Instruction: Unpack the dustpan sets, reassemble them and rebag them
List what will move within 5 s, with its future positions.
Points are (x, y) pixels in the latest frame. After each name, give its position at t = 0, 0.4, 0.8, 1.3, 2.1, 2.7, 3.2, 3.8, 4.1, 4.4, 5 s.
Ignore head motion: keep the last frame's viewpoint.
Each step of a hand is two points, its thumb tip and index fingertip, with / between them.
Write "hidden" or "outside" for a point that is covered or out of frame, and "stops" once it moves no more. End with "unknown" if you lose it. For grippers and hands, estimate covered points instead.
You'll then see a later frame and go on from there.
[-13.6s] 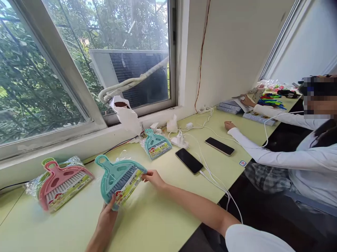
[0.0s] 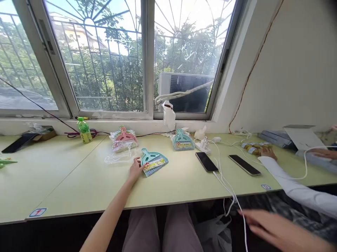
teal dustpan: (153, 161) (152, 162) (158, 160) (159, 160) (146, 148) (150, 151) (162, 153) (160, 157) (151, 151) (145, 163) (142, 165)
small teal brush: (153, 162) (151, 163) (158, 160) (159, 160) (146, 149) (150, 151) (163, 155) (163, 157) (166, 155) (165, 167) (166, 163)
yellow printed label card: (155, 165) (160, 168) (174, 162) (166, 159) (164, 155) (168, 147) stops
left hand: (145, 165)/(141, 159) (139, 163)/(137, 160) (156, 158)/(153, 156) (158, 153)/(157, 153) (136, 146)/(141, 145) (144, 147)/(147, 147) (161, 151)/(162, 147) (158, 149)/(161, 147) (143, 146)/(146, 149) (144, 153)/(141, 157) (126, 145)/(134, 149)
right hand: (242, 221)/(229, 205) (150, 161)/(149, 154) (165, 155)/(163, 152) (165, 153)/(164, 151) (172, 154)/(171, 151) (166, 153)/(165, 150) (162, 150)/(164, 151) (162, 150)/(164, 153) (167, 147)/(167, 150) (164, 159)/(167, 162) (169, 152)/(169, 155)

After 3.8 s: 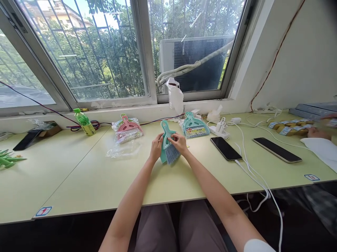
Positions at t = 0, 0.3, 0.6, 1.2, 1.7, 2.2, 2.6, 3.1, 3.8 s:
teal dustpan: (166, 146) (155, 140) (151, 153) (148, 155) (151, 153) (153, 151) (174, 155) (175, 154) (174, 151)
small teal brush: (170, 146) (173, 143) (174, 156) (174, 152) (177, 154) (178, 149) (172, 154) (174, 154) (174, 151)
left hand: (163, 137)/(166, 134) (145, 134)/(149, 137) (148, 143)/(145, 147) (126, 135)/(136, 139) (145, 141)/(139, 146) (144, 144)/(140, 147) (164, 149)/(161, 154) (160, 149)/(159, 147) (159, 147)/(164, 144)
right hand: (168, 138)/(171, 141) (173, 134)/(174, 138) (172, 148)/(175, 150) (177, 139)/(177, 143) (173, 148)/(176, 147) (175, 142)/(178, 142) (169, 146)/(172, 146) (168, 148)/(171, 147) (166, 147)/(167, 146)

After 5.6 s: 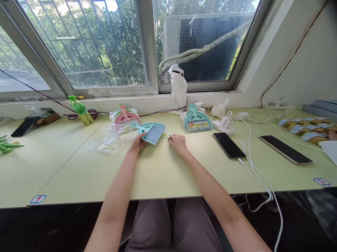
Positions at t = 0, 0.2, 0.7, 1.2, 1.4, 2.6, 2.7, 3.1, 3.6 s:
teal dustpan: hidden (143, 129) (142, 128) (149, 130) (155, 131) (163, 131) (164, 131) (160, 130) (161, 131)
small teal brush: hidden (145, 129) (143, 128) (150, 130) (155, 131) (163, 130) (164, 130) (160, 129) (161, 130)
right hand: (170, 139)/(168, 140) (172, 138)/(172, 134) (173, 142)/(175, 138) (173, 128)/(174, 129) (169, 130)/(171, 132) (176, 132)/(186, 129) unknown

